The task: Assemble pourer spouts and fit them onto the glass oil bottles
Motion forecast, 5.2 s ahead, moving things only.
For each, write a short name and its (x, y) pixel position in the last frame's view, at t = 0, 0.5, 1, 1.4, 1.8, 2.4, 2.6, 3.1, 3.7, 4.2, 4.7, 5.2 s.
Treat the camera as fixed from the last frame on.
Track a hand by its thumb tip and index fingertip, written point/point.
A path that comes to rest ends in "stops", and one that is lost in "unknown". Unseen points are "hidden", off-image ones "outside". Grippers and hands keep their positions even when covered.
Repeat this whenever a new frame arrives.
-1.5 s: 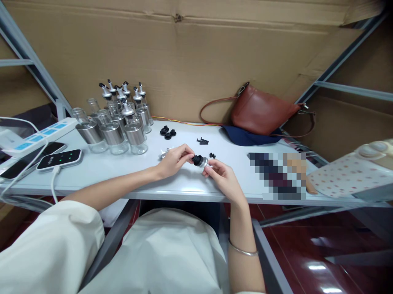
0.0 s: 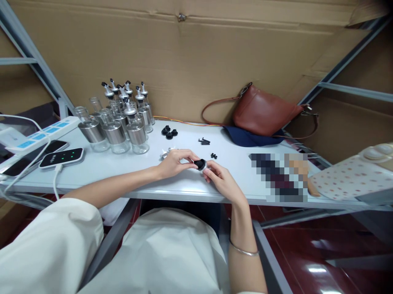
silver pourer spout: (204, 166) hidden hidden hidden hidden hidden hidden (203, 163) (203, 160) (202, 156) (198, 156) (200, 158)
black round stopper: (200, 164) (198, 161) (201, 164) (200, 165) (198, 167) (197, 172) (196, 172) (200, 165) (202, 165) (201, 163) (197, 163) (197, 164)
left hand: (198, 167)/(199, 164) (200, 166)/(199, 160) (201, 166)/(200, 160) (202, 169)/(199, 159) (202, 171)/(197, 162) (193, 177)/(195, 169) (194, 177)/(194, 169) (199, 169)/(199, 161) (200, 169)/(203, 161) (201, 170)/(204, 160) (196, 167)/(202, 156) (197, 169)/(202, 163)
right hand: (204, 169)/(201, 170) (201, 164)/(196, 159) (202, 167)/(198, 157) (202, 168)/(200, 160) (200, 170)/(198, 163) (197, 177)/(200, 171) (197, 178)/(201, 172) (202, 169)/(203, 164) (200, 171)/(207, 163) (201, 170)/(206, 163) (218, 139)/(213, 140) (212, 141)/(209, 142)

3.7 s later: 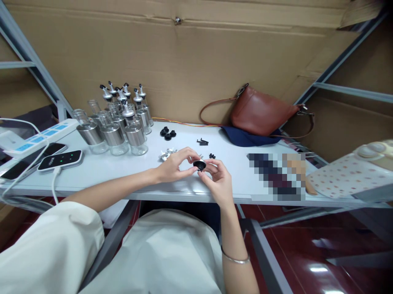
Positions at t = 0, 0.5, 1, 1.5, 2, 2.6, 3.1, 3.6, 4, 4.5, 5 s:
black spout lever: hidden hidden (204, 142) (204, 142) (206, 154) (208, 156) (207, 157) (206, 156) stops
left hand: (198, 169)/(201, 162) (199, 171)/(202, 161) (194, 168)/(200, 157) (195, 170)/(200, 163) (198, 173)/(199, 161) (199, 177)/(207, 169) (199, 175)/(207, 168) (199, 174)/(205, 167) stops
right hand: (198, 171)/(205, 163) (199, 170)/(204, 164) (216, 140)/(212, 141) (210, 142)/(208, 143) (211, 160)/(213, 162) (212, 163)/(214, 161) (211, 164)/(210, 162) (210, 164)/(209, 163) (206, 165)/(207, 157) (200, 170)/(206, 156) (202, 169)/(207, 156)

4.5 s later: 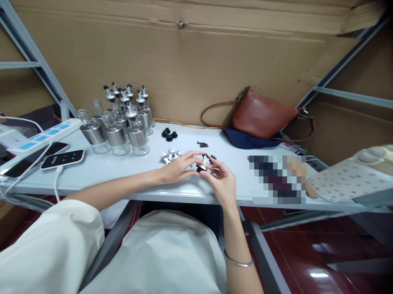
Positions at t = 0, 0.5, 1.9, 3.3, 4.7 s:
silver pourer spout: (204, 163) (205, 162) (209, 163) (217, 164) (218, 159)
black round stopper: (200, 169) (201, 169) (207, 168) (217, 170) (218, 164)
black spout lever: (206, 156) (206, 155) (212, 155) (215, 157) hidden
glass oil bottle with steel sleeve: (117, 136) (117, 136) (117, 136) (116, 135) (201, 173)
left hand: (198, 173)/(204, 167) (199, 174)/(205, 167) (173, 138)/(176, 131) (110, 119)/(99, 105) (210, 162)/(200, 143)
right hand: (201, 171)/(207, 157) (203, 170)/(209, 157) (204, 170)/(209, 164) (216, 169)/(213, 166) (220, 163)/(217, 157)

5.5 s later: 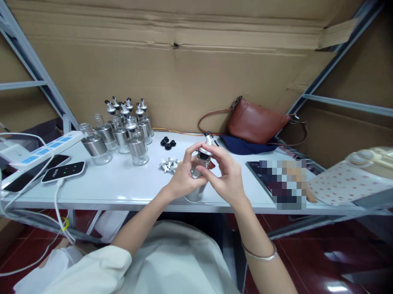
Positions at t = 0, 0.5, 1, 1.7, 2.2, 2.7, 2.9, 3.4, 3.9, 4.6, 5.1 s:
silver pourer spout: (208, 143) (206, 144) (205, 144) (205, 154) (205, 155) (106, 125) (95, 123) (108, 125) stops
black spout lever: (210, 136) (207, 136) (207, 137) (206, 145) (207, 146) (100, 114) (87, 115) (102, 117) stops
glass oil bottle with steel sleeve: (196, 185) (197, 185) (197, 185) (197, 186) (197, 187) (114, 161) (108, 151) (120, 148) stops
left hand: (210, 178)/(204, 144) (210, 172)/(201, 149) (213, 174)/(201, 151) (210, 173)/(198, 159) (210, 173)/(199, 161) (124, 137)/(103, 127) (114, 131)/(93, 124) (121, 136)/(106, 125) (169, 138)/(174, 135) (177, 157)/(183, 160) (179, 160)/(185, 158)
right hand: (199, 166)/(201, 146) (199, 165)/(199, 147) (199, 166)/(199, 149) (200, 165)/(197, 159) (200, 167)/(197, 160) (213, 169)/(198, 187) (200, 172)/(200, 196) (198, 175)/(199, 191) (198, 170)/(198, 183) (199, 172)/(194, 181) (199, 172)/(194, 181)

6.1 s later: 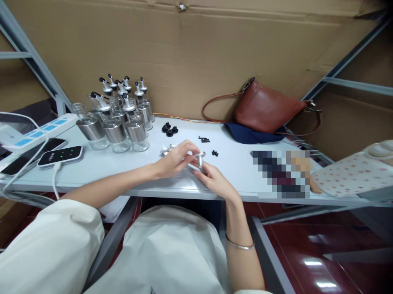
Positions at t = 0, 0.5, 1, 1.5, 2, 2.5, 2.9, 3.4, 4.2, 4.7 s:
silver pourer spout: (200, 158) (199, 161) (207, 158) (208, 161) (204, 169) (207, 174) (205, 178) (202, 175) (204, 164) (204, 165)
left hand: (195, 159)/(200, 157) (195, 161)/(200, 156) (192, 157)/(199, 152) (194, 158)/(187, 158) (202, 178)/(206, 168) (202, 181)/(207, 174) (199, 171)/(203, 171) (202, 183)/(206, 175) (201, 177)/(207, 173) (200, 178)/(207, 171)
right hand: (194, 171)/(187, 161) (195, 171)/(197, 151) (211, 161)/(211, 160) (211, 160)/(211, 159) (208, 161)/(211, 156) (208, 160)/(210, 161) (203, 164)/(203, 162) (207, 161)/(202, 160) (211, 159)/(205, 154) (217, 160)/(216, 154)

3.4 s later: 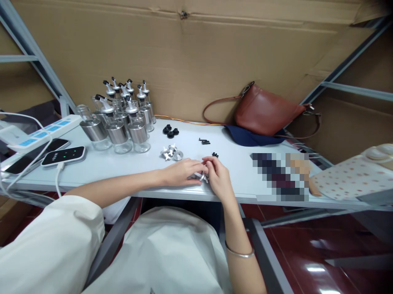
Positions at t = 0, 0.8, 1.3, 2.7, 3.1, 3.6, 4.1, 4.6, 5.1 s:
silver pourer spout: (202, 176) (204, 165) (204, 167) (204, 166) (204, 166) (205, 168) (204, 169) (204, 166) (205, 166)
small black spout cap: hidden (216, 155) (216, 156) (212, 163) stops
right hand: (208, 162)/(202, 162) (211, 160)/(206, 156) (217, 162)/(216, 156) (213, 164)/(217, 160) (211, 164)/(216, 161) (210, 167)/(215, 165) (212, 168)/(212, 166) (213, 163)/(209, 161) (208, 167)/(206, 160)

